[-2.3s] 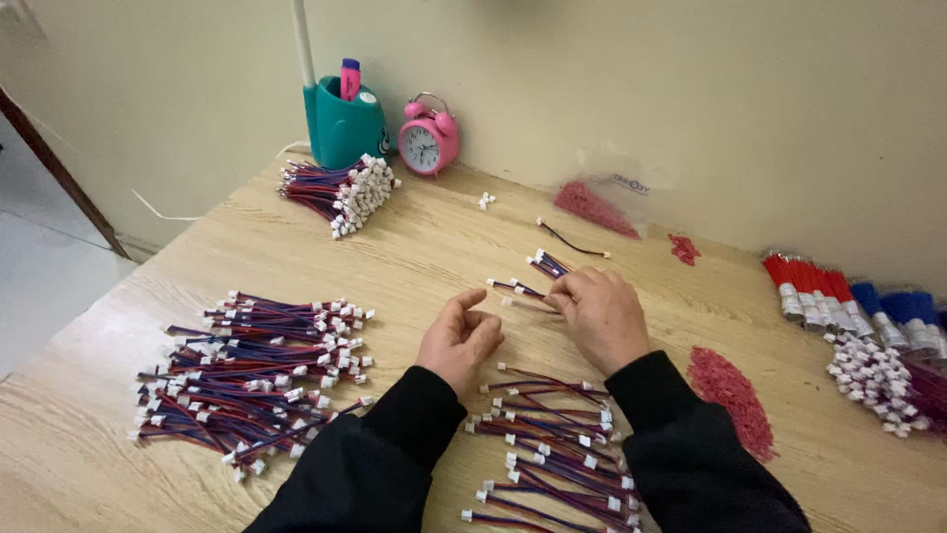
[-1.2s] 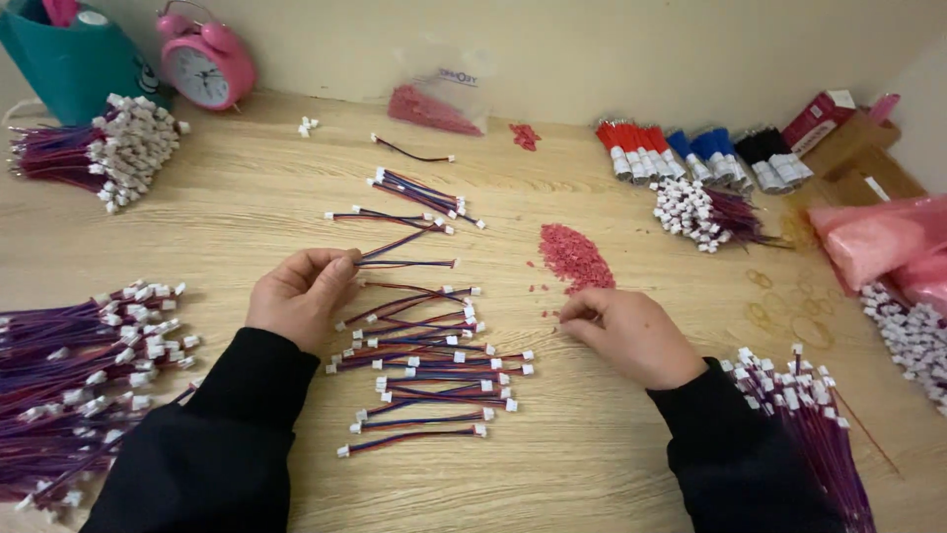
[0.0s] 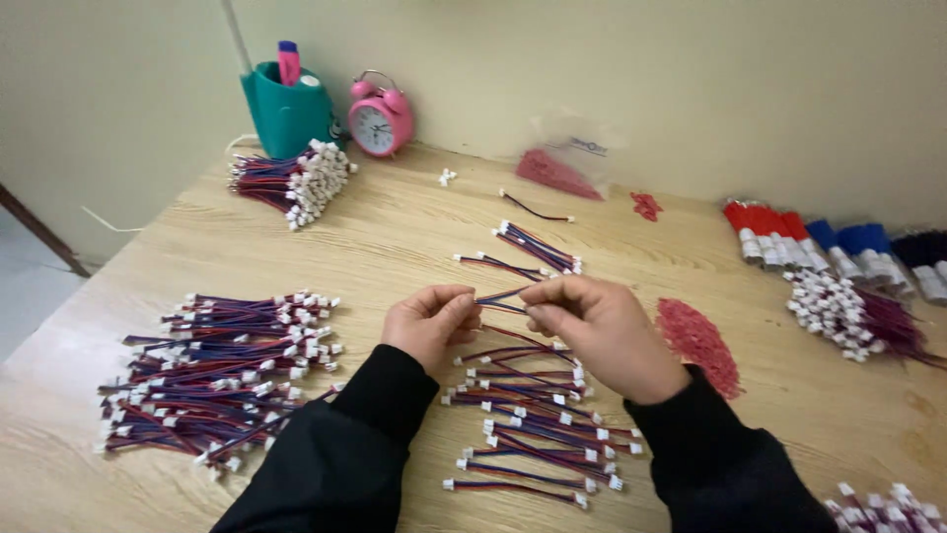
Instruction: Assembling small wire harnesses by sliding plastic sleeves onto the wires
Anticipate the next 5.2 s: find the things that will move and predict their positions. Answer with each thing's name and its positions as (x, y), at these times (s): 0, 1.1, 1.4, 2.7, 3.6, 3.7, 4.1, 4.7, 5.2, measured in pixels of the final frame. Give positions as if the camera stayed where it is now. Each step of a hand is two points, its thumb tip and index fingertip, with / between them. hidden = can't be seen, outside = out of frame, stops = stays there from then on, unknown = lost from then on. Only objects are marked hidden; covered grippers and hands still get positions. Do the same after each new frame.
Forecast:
short red-blue wire harness with white connectors: (505, 293) (507, 294) (507, 294) (507, 294) (504, 306) (507, 310) (515, 306) (517, 312) (517, 315)
left hand: (472, 299)/(471, 292) (486, 310)/(474, 289) (490, 314)/(477, 287) (495, 317)/(489, 283) (486, 320)/(489, 307) (483, 323)/(490, 308) (471, 307)/(478, 296) stops
right hand: (535, 314)/(521, 298) (488, 319)/(492, 305) (487, 320)/(485, 320) (495, 322)/(489, 314) (516, 304)/(527, 300) (521, 308)/(533, 304) (684, 402)/(677, 391) (660, 387)/(662, 387) (659, 415)/(663, 410)

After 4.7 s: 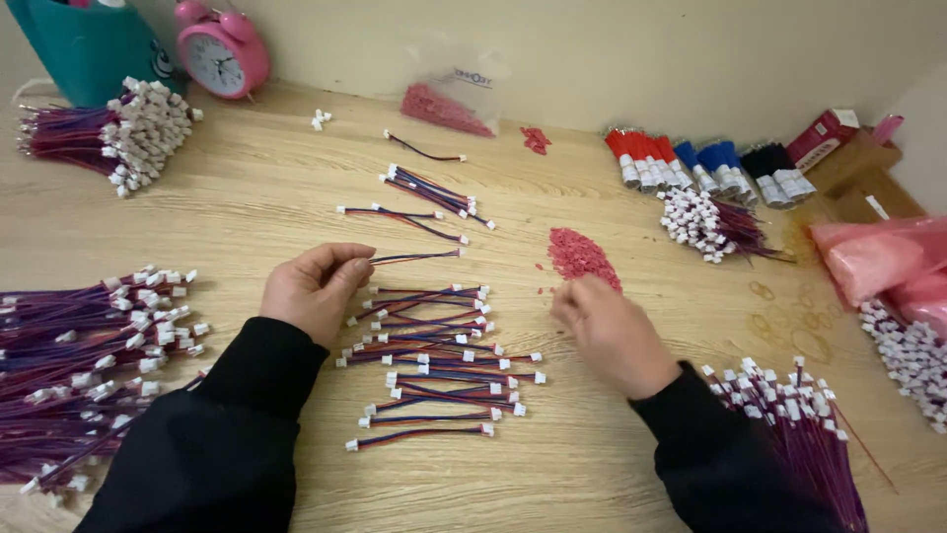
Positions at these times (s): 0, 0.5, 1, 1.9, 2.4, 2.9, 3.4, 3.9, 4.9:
short red-blue wire harness with white connectors: (411, 258) (411, 260) (408, 259) (413, 261) (380, 256) (374, 254) (385, 259) (380, 260) (375, 261)
left hand: (367, 263)/(374, 251) (364, 264)/(372, 252) (366, 265)/(371, 254) (368, 267)/(373, 254) (360, 255)/(365, 247) (364, 255)/(356, 235) (368, 256)/(356, 234) (369, 259)/(354, 229) (373, 261)/(360, 228)
right hand: (556, 310)/(558, 310) (558, 335)/(561, 330) (570, 332)/(571, 326) (540, 305)/(542, 297) (397, 248)/(394, 238) (383, 261)/(377, 243) (362, 265)/(360, 257) (365, 263)/(361, 257) (380, 265)/(371, 253)

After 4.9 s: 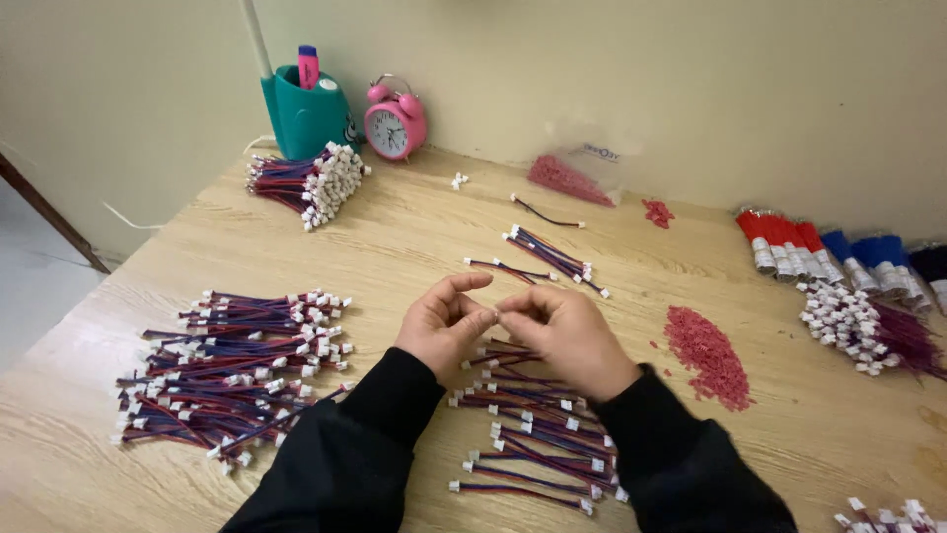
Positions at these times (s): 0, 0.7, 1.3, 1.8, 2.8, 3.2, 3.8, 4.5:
short red-blue wire harness with white connectors: (499, 315) (505, 337) stops
short red-blue wire harness with white connectors: (509, 269) (510, 263) (515, 301) (514, 306) (514, 314) (491, 308) (487, 304) (502, 311)
left hand: (494, 314)/(487, 282) (467, 303)/(447, 267) (467, 296)/(467, 283) (468, 301)/(471, 288) (472, 301)/(474, 292) (477, 303)/(479, 292) (476, 303)/(469, 279) (482, 309)/(473, 283)
right hand: (503, 320)/(496, 308) (538, 276)/(540, 272) (690, 326)/(698, 333) (662, 375)/(660, 366) (577, 324)/(568, 309) (503, 300)/(500, 299) (496, 309)/(491, 294) (481, 312)/(486, 306)

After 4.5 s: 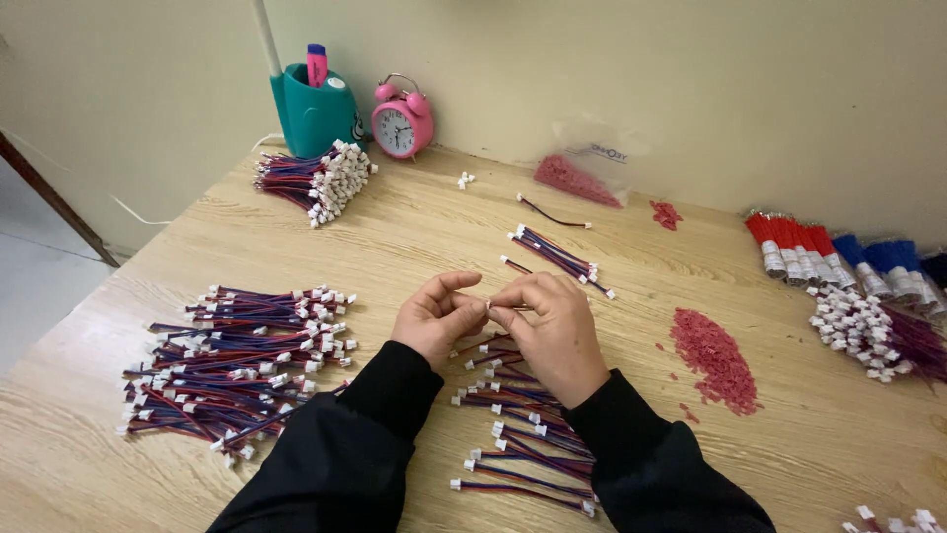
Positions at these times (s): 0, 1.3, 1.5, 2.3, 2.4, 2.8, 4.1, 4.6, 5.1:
short red-blue wire harness with white connectors: (521, 268) (527, 284) (515, 302) (521, 314) (523, 313) (523, 319) (497, 299) (509, 308) (503, 307)
right hand: (485, 308)/(490, 302) (544, 290)/(554, 294) (542, 308)/(552, 305) (689, 408)/(690, 401) (683, 407)/(685, 403) (687, 368)/(689, 362) (504, 302)/(496, 294) (493, 311)/(499, 296) (495, 308)/(491, 304)

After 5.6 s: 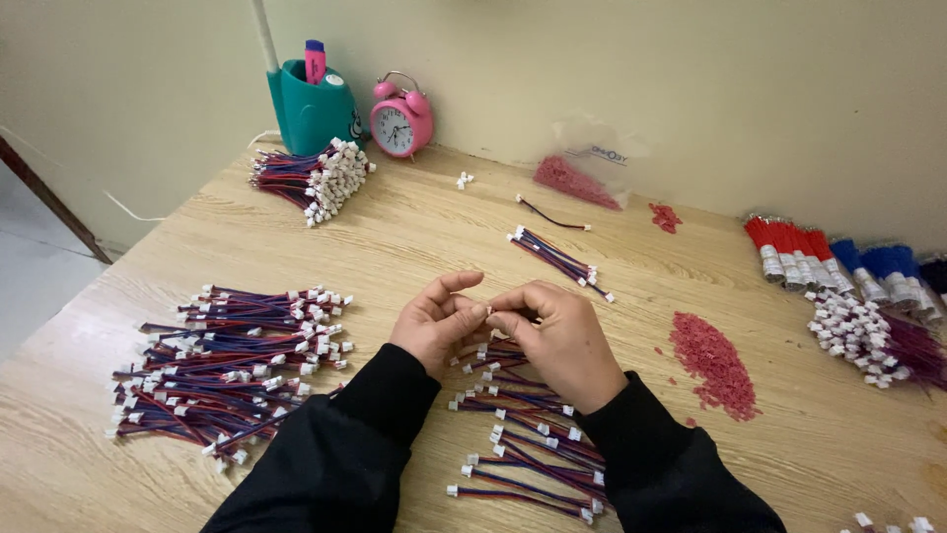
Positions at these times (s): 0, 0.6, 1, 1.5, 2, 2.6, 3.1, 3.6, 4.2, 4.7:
short red-blue wire harness with white connectors: (499, 312) (495, 316) (498, 311) (493, 311) (493, 309) (493, 307) (511, 339) stops
short red-blue wire harness with white connectors: hidden hidden hidden hidden hidden hidden (536, 247) (525, 271) (519, 317) (515, 315)
short red-blue wire harness with white connectors: hidden hidden hidden hidden hidden hidden (541, 244) (536, 271) (562, 277) (562, 277)
left hand: (486, 309)/(478, 280) (489, 312)/(487, 288) (483, 306)/(481, 278) (479, 303)/(473, 275) (488, 310)/(487, 282) (495, 312)/(500, 289) (494, 314)/(497, 317) (472, 297)/(454, 269) (474, 311)/(476, 298) (471, 303)/(480, 293)
right hand: (492, 314)/(488, 306) (489, 316)/(487, 309) (488, 312)/(490, 304) (489, 311)/(480, 304) (494, 307)/(489, 306) (494, 318)/(486, 310) (551, 264)/(559, 264) (551, 278)/(559, 274) (725, 432)/(716, 423) (672, 378)/(677, 377)

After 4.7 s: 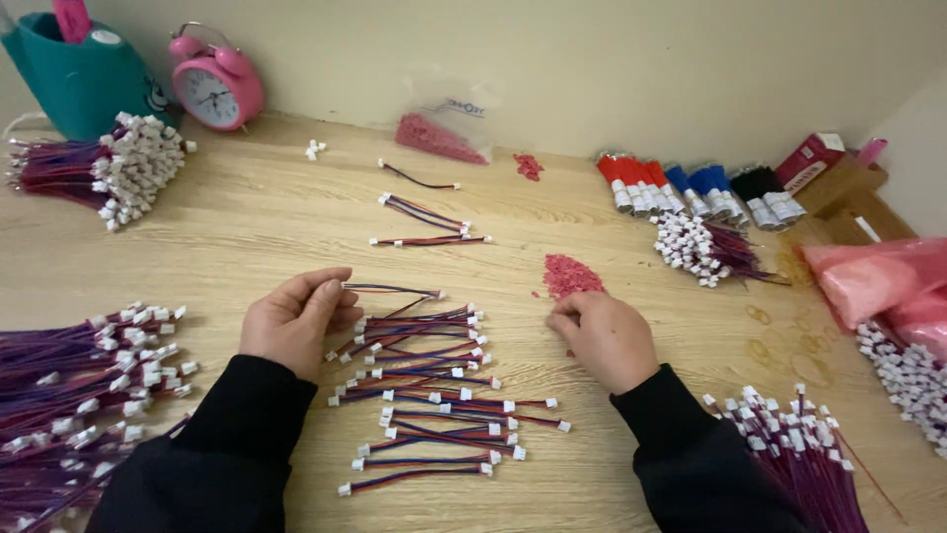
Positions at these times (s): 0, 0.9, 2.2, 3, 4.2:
short red-blue wire harness with white connectors: (391, 289) (362, 281) (360, 279) (359, 281) (359, 286)
right hand: (550, 317)/(554, 316) (377, 266)/(375, 273) (370, 278)/(365, 273) (365, 292)/(355, 277) (344, 291)/(345, 284)

